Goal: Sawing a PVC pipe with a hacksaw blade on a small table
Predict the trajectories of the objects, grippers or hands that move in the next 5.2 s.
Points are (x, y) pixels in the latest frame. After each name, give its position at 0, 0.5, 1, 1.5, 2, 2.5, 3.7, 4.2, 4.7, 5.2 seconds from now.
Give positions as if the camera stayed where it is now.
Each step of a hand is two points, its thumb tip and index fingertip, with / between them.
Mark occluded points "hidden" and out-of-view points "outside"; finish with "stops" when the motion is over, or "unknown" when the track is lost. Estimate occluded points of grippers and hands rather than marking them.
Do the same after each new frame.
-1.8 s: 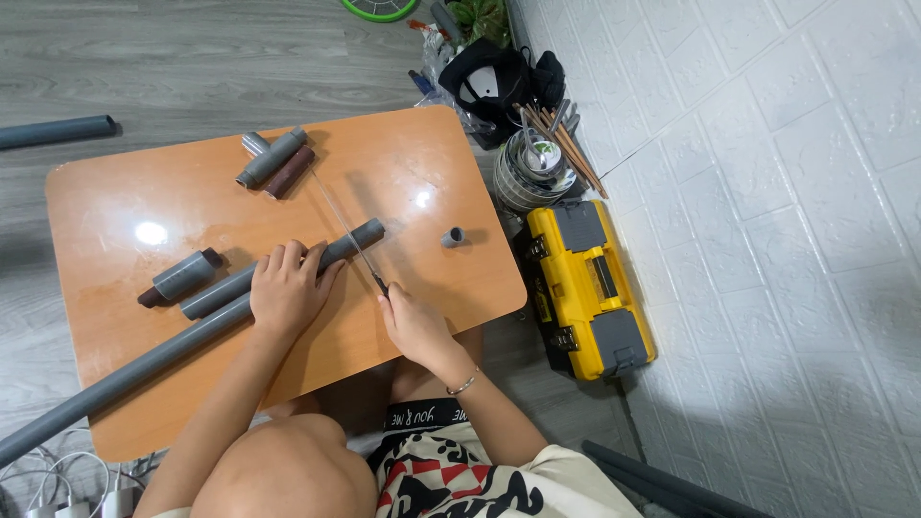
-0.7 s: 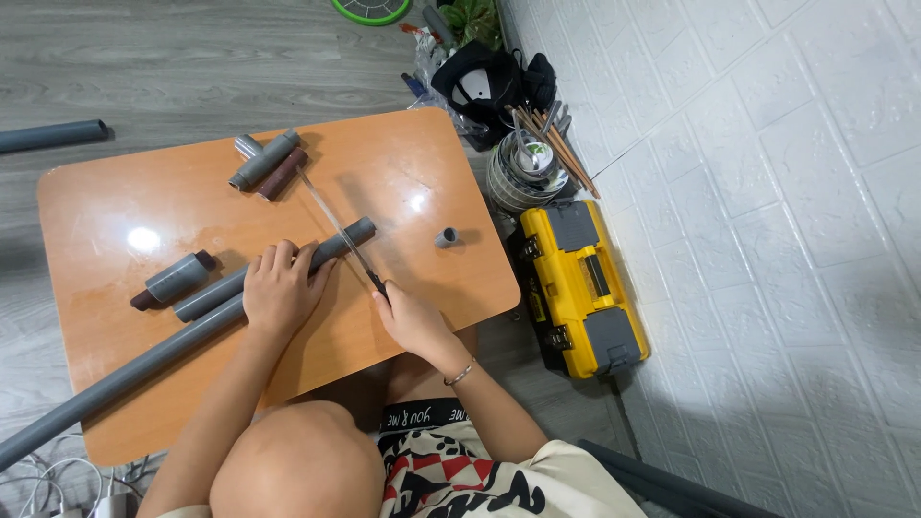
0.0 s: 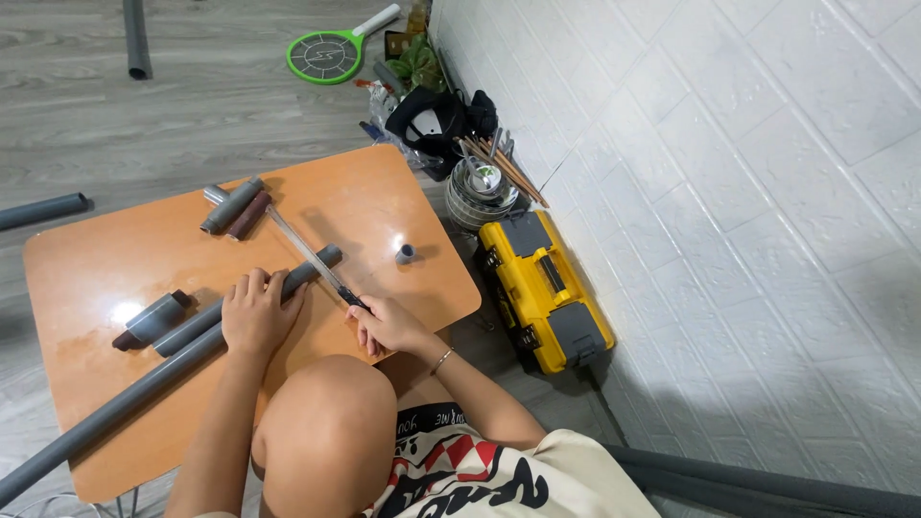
hacksaw blade with black handle: (322, 269) (360, 243) (330, 260) (333, 259) (323, 256) (326, 263) (330, 274) (327, 275) (325, 275) (323, 283)
right hand: (354, 305)/(356, 325) (372, 299)/(367, 310) (359, 304)/(359, 329) (368, 304)/(358, 312) (363, 302)/(356, 313) (352, 298)/(359, 310) (356, 310)/(366, 329) (353, 309)/(365, 329) (364, 309)/(350, 319) (356, 314)/(341, 312)

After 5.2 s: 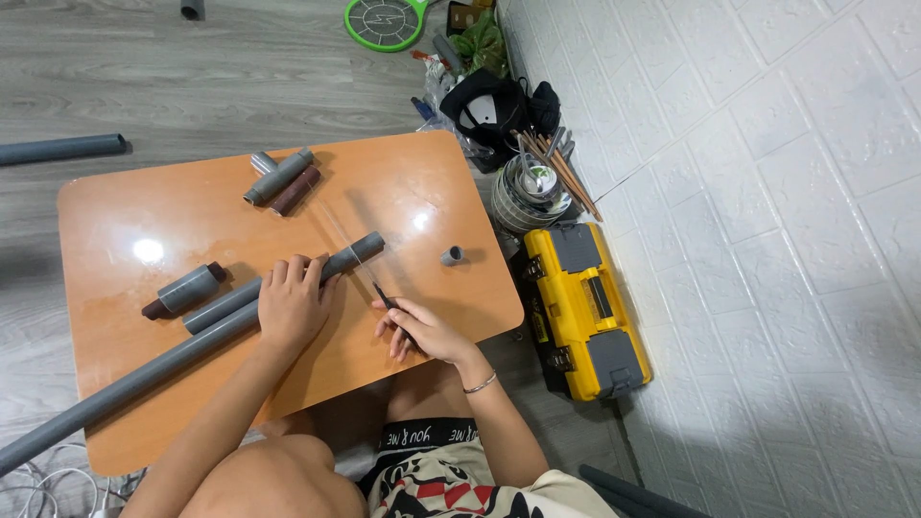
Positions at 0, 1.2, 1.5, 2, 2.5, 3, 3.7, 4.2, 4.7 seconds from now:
hacksaw blade with black handle: (364, 269) (362, 268) (365, 273) (368, 277) (367, 276) (369, 276) (367, 274) (368, 275) (380, 290)
right hand: (394, 308)/(378, 302) (389, 305)/(378, 313) (391, 306)/(380, 320) (397, 317)/(383, 330) (396, 313)/(382, 328) (398, 312)/(384, 325) (391, 317)/(384, 335) (390, 324)/(391, 347) (408, 340)/(406, 361)

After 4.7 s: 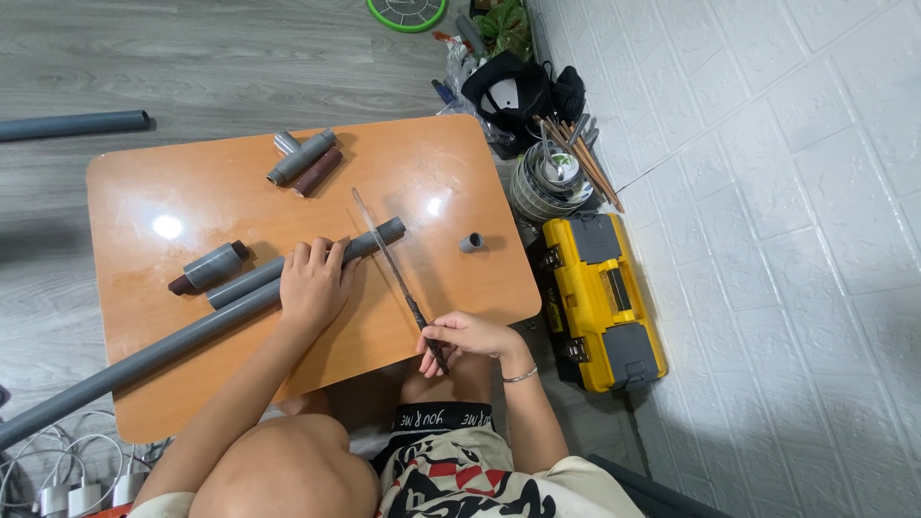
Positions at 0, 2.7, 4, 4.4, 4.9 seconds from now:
hacksaw blade with black handle: (399, 278) (387, 260) stops
right hand: (425, 328)/(423, 349) (414, 307)/(411, 316) stops

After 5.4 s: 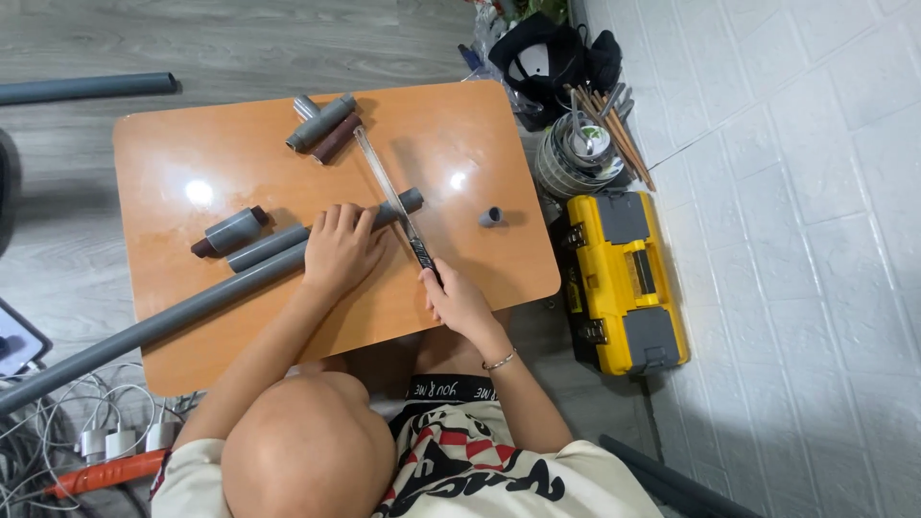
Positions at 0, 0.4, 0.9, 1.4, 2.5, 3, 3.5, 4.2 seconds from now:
hacksaw blade with black handle: (401, 216) (406, 246) (396, 218) (401, 227) (403, 227) (401, 226) (408, 221) (410, 240)
right hand: (427, 271)/(428, 267) (422, 299)/(431, 297) (419, 273)/(430, 261) (525, 479)/(486, 454) (421, 282)/(425, 268) (414, 288)/(419, 272) (418, 289)/(424, 273) (428, 299)/(434, 287)

